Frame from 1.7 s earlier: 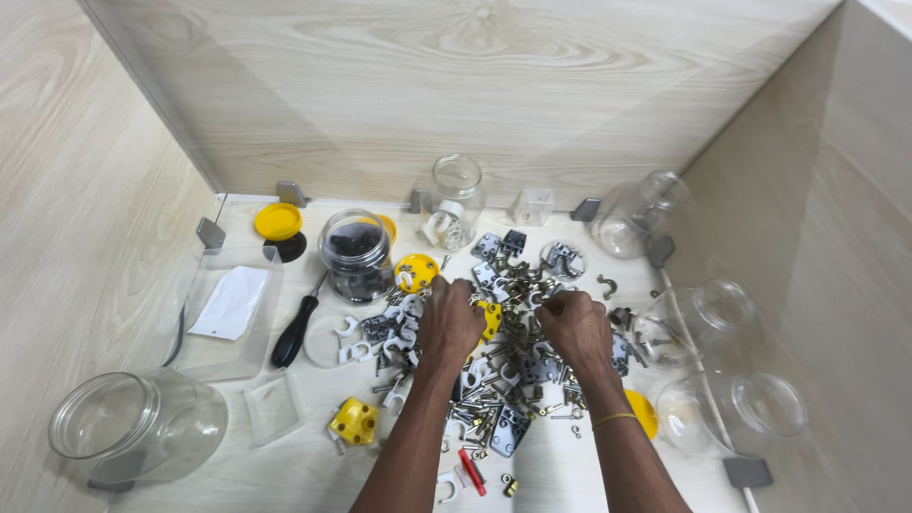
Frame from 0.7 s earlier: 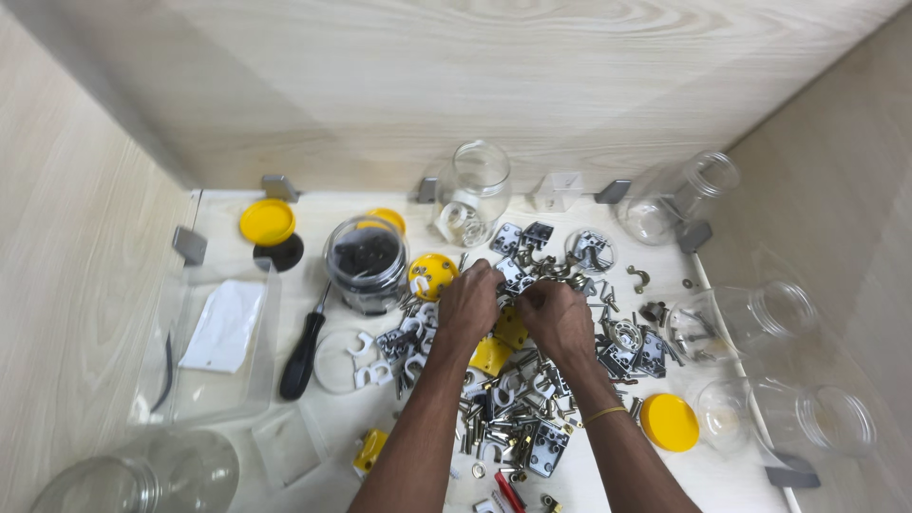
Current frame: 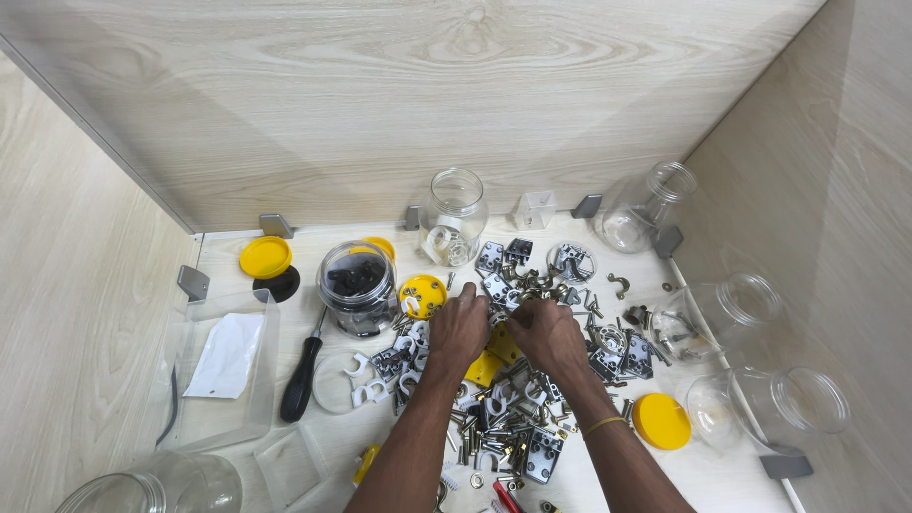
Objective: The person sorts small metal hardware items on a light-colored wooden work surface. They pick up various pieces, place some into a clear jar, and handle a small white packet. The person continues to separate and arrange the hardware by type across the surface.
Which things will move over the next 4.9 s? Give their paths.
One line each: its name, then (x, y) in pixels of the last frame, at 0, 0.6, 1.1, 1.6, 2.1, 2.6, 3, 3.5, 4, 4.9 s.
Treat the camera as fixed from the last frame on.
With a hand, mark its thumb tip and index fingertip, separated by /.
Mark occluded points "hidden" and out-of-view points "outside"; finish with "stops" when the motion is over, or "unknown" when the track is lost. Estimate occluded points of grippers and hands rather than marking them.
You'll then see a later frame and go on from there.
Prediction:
bunch of small metal screws: hidden hidden (517, 297) (522, 302) (536, 303) (619, 294) (692, 281) (717, 277) (731, 284) (767, 291)
small metal screw: hidden hidden hidden hidden (548, 286) (655, 285) (741, 277) (763, 284) (766, 289) hidden
left hand: (476, 315)/(477, 314) (480, 313)/(474, 310) (518, 299)/(519, 292) (519, 301)/(525, 309) (520, 311)/(532, 303) (624, 290)/(609, 292) (705, 286)/(693, 278) (729, 284)/(719, 270) (734, 290)/(732, 273) (758, 294)/(754, 282)
right hand: (510, 324)/(514, 321) (510, 322)/(512, 317) (509, 321)/(515, 291) (522, 315)/(525, 301) (557, 295)/(549, 279) (664, 286)/(664, 280) (748, 281)/(744, 270) (766, 291)/(765, 280) (768, 296)/(767, 287) (783, 301)/(771, 282)

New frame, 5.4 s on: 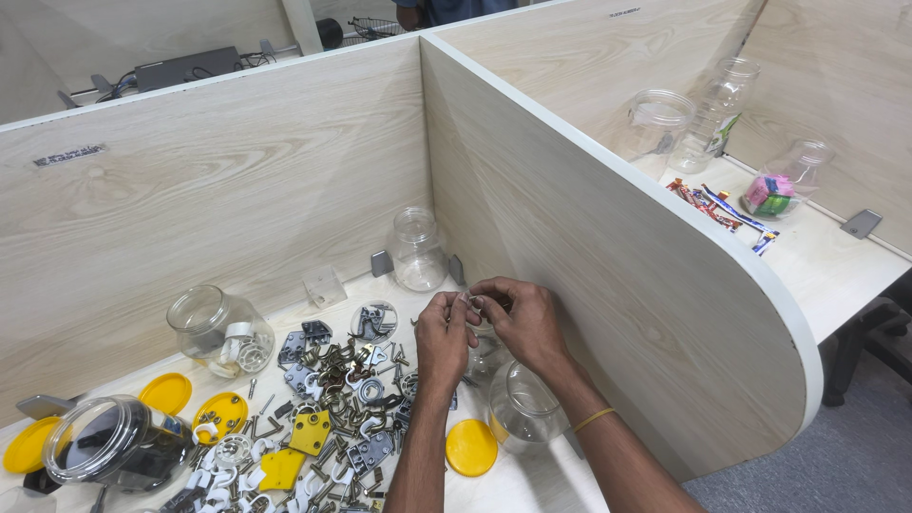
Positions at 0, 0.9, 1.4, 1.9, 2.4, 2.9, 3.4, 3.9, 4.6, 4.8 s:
bunch of small metal screws: (469, 301) (470, 324) (424, 337) hidden hidden hidden hidden hidden hidden hidden
left hand: (464, 296)/(472, 304) (472, 313)/(476, 332) (427, 330)/(429, 345) (368, 369)/(370, 380) (288, 437)/(273, 438) (280, 434)/(265, 424) (269, 430)/(273, 418) (266, 440)/(268, 425) (260, 404)/(266, 405) (254, 405)/(264, 406)
right hand: (480, 300)/(475, 290) (492, 303)/(493, 292) (476, 302)/(479, 291) (391, 336)/(396, 328) (320, 406)/(326, 391) (298, 408)/(304, 387) (278, 413)/(282, 415) (278, 417)/(289, 417) (260, 409)/(265, 400) (255, 413)/(253, 401)

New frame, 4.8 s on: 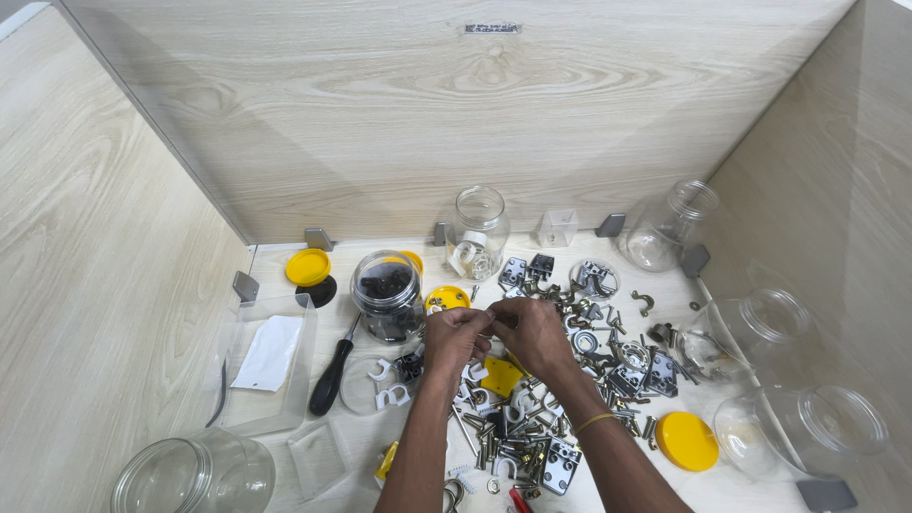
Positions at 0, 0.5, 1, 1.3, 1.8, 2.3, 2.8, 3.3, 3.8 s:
few thin metal nails: (489, 316) (529, 297) (650, 299) (688, 299) (760, 308) (791, 302) (771, 317) hidden hidden
left hand: (489, 315)/(491, 319) (522, 300)/(526, 294) (649, 319)/(647, 301) (702, 314)/(696, 309) (750, 303)/(747, 294) (785, 313)/(776, 295) (765, 323)/(756, 310) (640, 347)/(629, 340) (535, 427)/(493, 379)
right hand: (496, 323)/(492, 312) (542, 300)/(538, 292) (658, 285)/(654, 279) (705, 299)/(699, 285) (778, 312)/(773, 298) (809, 294)/(808, 281) (785, 309)/(786, 295) (666, 343)/(659, 322) (579, 425)/(578, 360)

